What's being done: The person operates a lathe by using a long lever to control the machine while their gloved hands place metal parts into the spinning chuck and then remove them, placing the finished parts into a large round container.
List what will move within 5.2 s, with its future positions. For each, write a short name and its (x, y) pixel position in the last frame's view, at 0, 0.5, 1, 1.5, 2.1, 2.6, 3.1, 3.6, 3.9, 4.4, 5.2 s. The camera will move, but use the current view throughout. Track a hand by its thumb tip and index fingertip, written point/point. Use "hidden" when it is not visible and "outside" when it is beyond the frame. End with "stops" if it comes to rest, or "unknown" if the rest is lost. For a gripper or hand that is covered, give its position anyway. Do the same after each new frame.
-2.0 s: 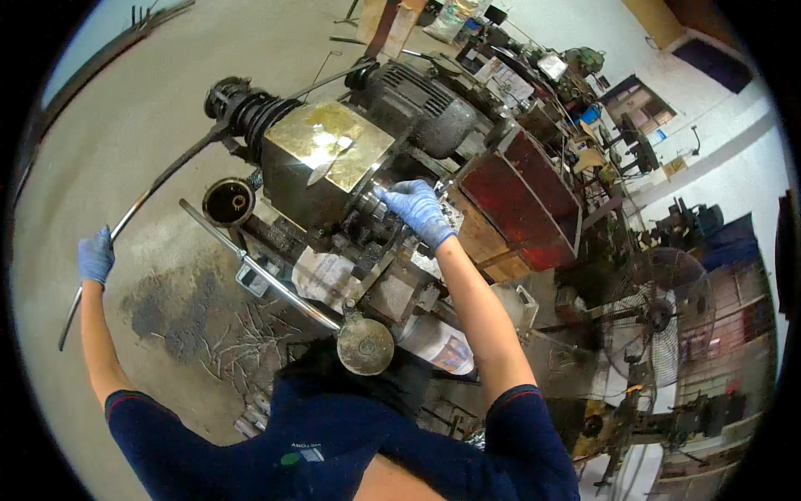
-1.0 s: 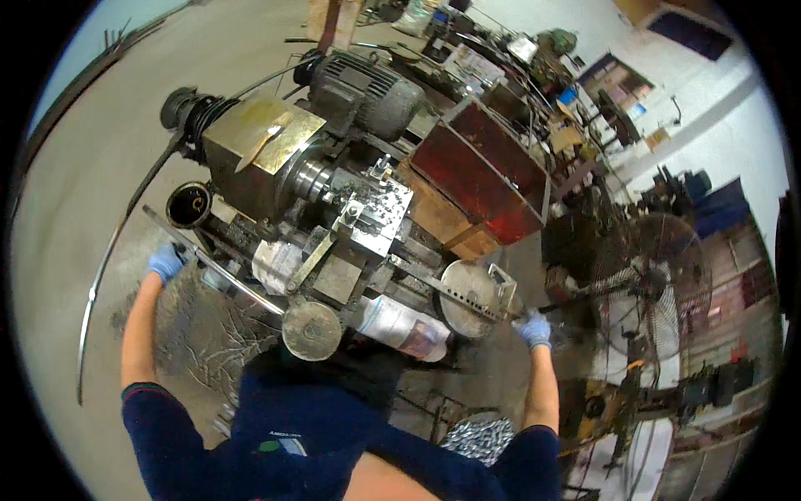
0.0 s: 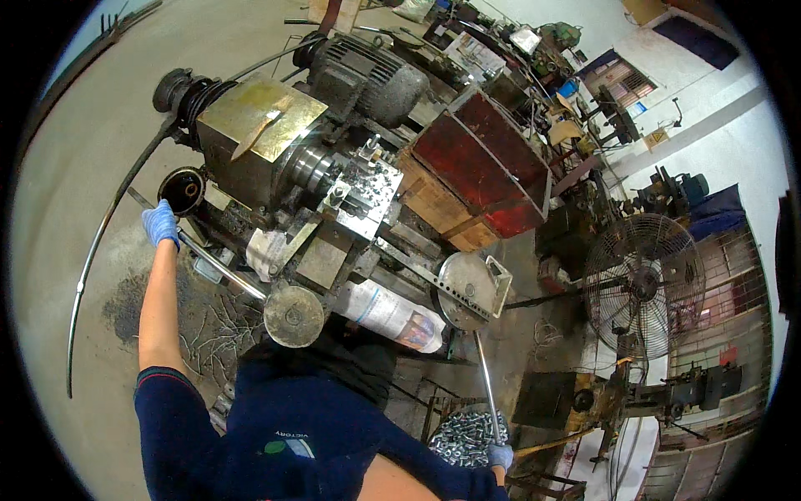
steel lever on flat disc: (488, 386) (488, 388) (486, 387) (484, 386) (484, 389) (482, 390) (480, 392) (479, 395) (477, 391) (513, 363) (521, 315)
left hand: (164, 197)/(165, 212) (162, 198)/(163, 211) (162, 200)/(164, 211) (161, 198)/(165, 209) (164, 197)/(167, 207) (161, 197)/(166, 207) (163, 197)/(167, 207) (160, 196)/(163, 204) (159, 196)/(163, 204) (158, 201)/(162, 207) (202, 253)/(195, 255)
right hand: (491, 442)/(499, 450) (491, 444)/(498, 449) (486, 447)/(496, 454) (485, 449)/(493, 454) (485, 451)/(495, 457) (481, 451)/(488, 459) (479, 452)/(487, 461) (477, 456)/(485, 462) (474, 442)/(482, 449) (509, 361)/(518, 365) (444, 365)/(455, 367)

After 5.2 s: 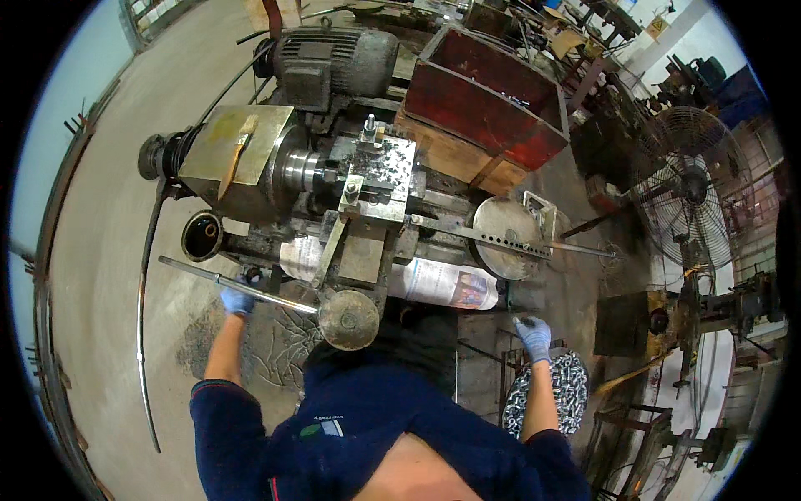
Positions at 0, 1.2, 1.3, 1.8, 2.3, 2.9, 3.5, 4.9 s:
long curved steel lever: (143, 301) (169, 280) (169, 273) (169, 249) (165, 216) (149, 260) (167, 341) (166, 312)
small silver metal fitting: hidden hidden hidden hidden hidden (559, 353) (375, 264) (333, 175)
left hand: (252, 278)/(246, 282) (181, 306)/(177, 324) (180, 306)/(173, 321) (178, 278)/(175, 283) (170, 277)/(168, 281) (158, 272)/(154, 286) (375, 256)/(375, 262) (162, 310)/(155, 312)
right hand: (516, 320)/(527, 319) (314, 200)/(328, 179) (315, 199)/(327, 176) (493, 102)/(511, 97) (520, 331)/(531, 330) (553, 350)/(563, 351) (437, 322)/(446, 301) (325, 194)/(345, 173)

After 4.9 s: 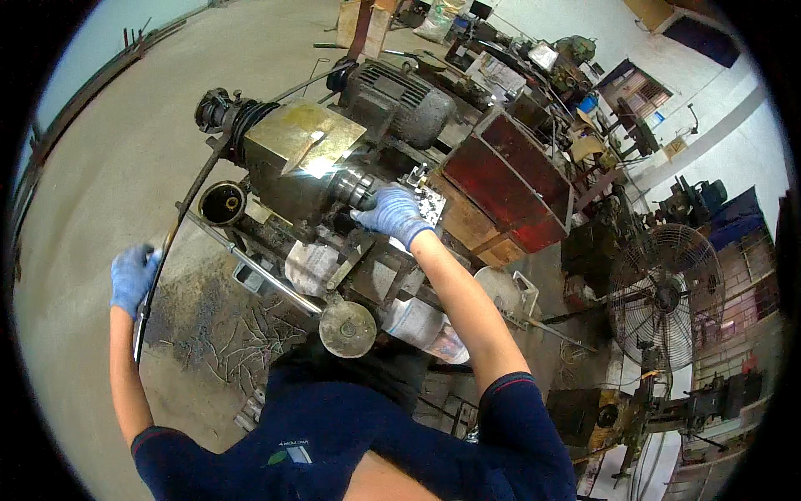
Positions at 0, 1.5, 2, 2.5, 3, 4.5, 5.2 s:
long curved steel lever: (163, 257) (132, 252) stops
steel lever on flat disc: (561, 334) (561, 334) (561, 334) (561, 334) (554, 333) (516, 399) (514, 400)
wooden-handled brush: (307, 148) (307, 148) (358, 202) (340, 171) (317, 156) stops
left hand: (158, 254)/(148, 253) (260, 176)/(247, 147) (347, 217)/(345, 205) (327, 195)/(326, 179) (214, 184)/(213, 176) (207, 213)/(204, 227) (207, 212)/(209, 226)
right hand: (355, 213)/(377, 203) (467, 271)/(478, 270) (483, 356)/(486, 361) (509, 351)/(511, 356) (542, 342)/(558, 329) (518, 455)/(527, 464) (516, 459)/(524, 466)

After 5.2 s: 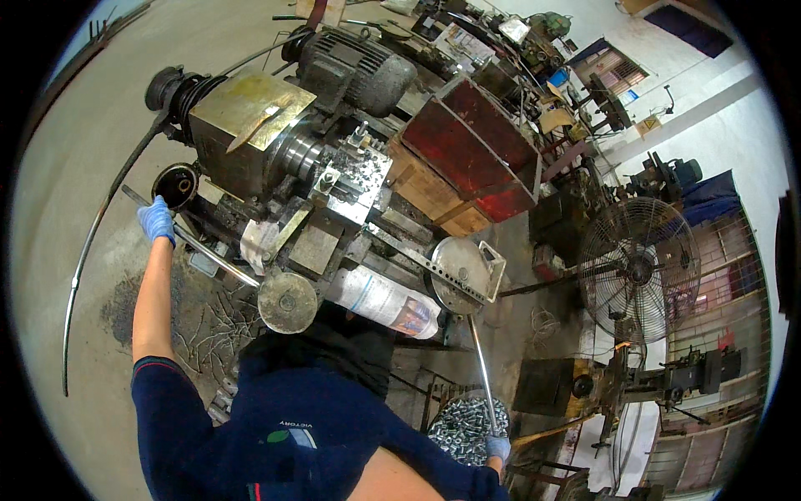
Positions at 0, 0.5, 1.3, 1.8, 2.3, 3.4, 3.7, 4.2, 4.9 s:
steel lever on flat disc: (483, 373) (482, 374) (478, 378) (476, 380) (474, 381) (482, 360) (512, 308) (526, 302) (526, 302)
left hand: (160, 193)/(162, 207) (161, 192)/(163, 206) (157, 193)/(159, 199) (158, 193)/(160, 199) (158, 193)/(159, 197) (154, 196)/(155, 201) (160, 199)/(160, 204) (192, 253)/(184, 247) (195, 265)/(189, 260)
right hand: (489, 435)/(497, 442) (486, 437)/(495, 445) (481, 443)/(487, 449) (481, 443)/(487, 451) (479, 443)/(483, 453) (479, 382)/(486, 386) (517, 313)/(533, 313) (455, 350)/(470, 351) (433, 255)/(443, 249)

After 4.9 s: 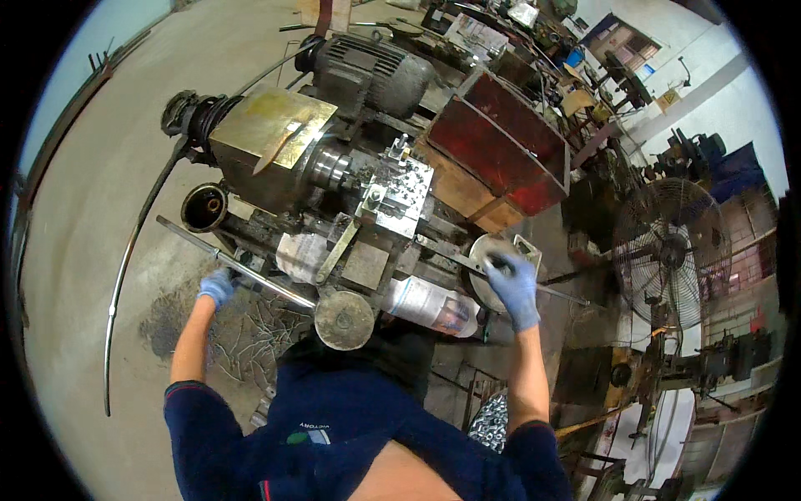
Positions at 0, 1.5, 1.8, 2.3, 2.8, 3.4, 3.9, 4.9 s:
long curved steel lever: (121, 276) (121, 276) (121, 276) (121, 276) (154, 235) (185, 204) (188, 216) (151, 290)
wooden-handled brush: (280, 144) (280, 144) (337, 172) (326, 174) (283, 135) stops
small silver metal fitting: hidden hidden hidden hidden hidden hidden (532, 394) (429, 291)
left hand: (237, 281)/(230, 276) (276, 167)/(258, 127) (324, 193)/(325, 177) (316, 189)/(316, 176) (242, 132)/(234, 111) (172, 158)/(173, 144) (186, 168)/(184, 154) (436, 299)/(424, 295)
right hand: (483, 263)/(491, 255) (489, 183)/(504, 167) (483, 286)/(495, 274) (504, 311)/(512, 306) (545, 391)/(544, 401) (521, 396)/(530, 400) (529, 394)/(534, 399) (424, 327)/(431, 312)

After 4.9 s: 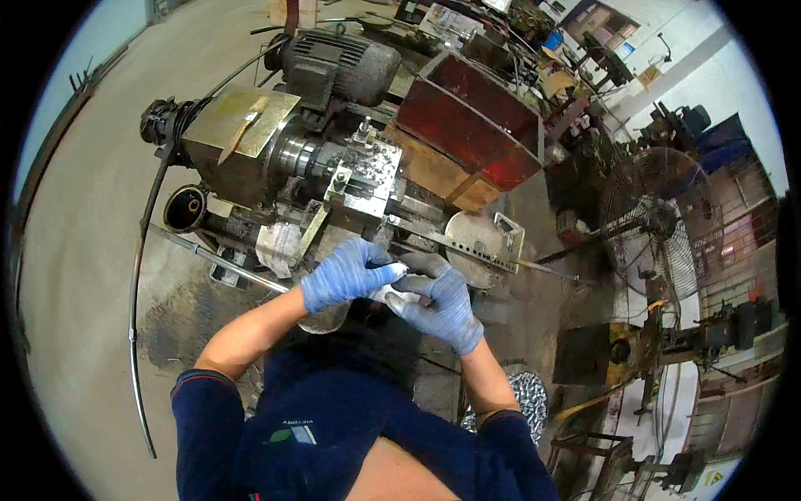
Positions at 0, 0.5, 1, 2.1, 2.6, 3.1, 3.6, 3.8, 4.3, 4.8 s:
long curved steel lever: (134, 294) (134, 294) (135, 284) (108, 283) stops
steel lever on flat disc: (554, 273) (554, 273) (554, 273) (554, 273) (553, 272) (535, 309) (521, 348) stops
small silver metal fitting: (398, 268) (332, 167) (322, 165) (319, 169) (319, 169) hidden hidden hidden hidden hidden
left hand: (402, 273)/(393, 272) (206, 189)/(207, 210) (131, 294)/(128, 305) (203, 267)/(195, 265) (207, 265)/(201, 260) (157, 226)/(163, 242) (171, 219)/(178, 230) stops
right hand: (392, 302)/(397, 286) (317, 195)/(334, 185) (304, 183)/(325, 168) (409, 194)/(423, 189) (524, 274)/(542, 258) (554, 331)/(560, 334) (533, 404)/(543, 409) stops

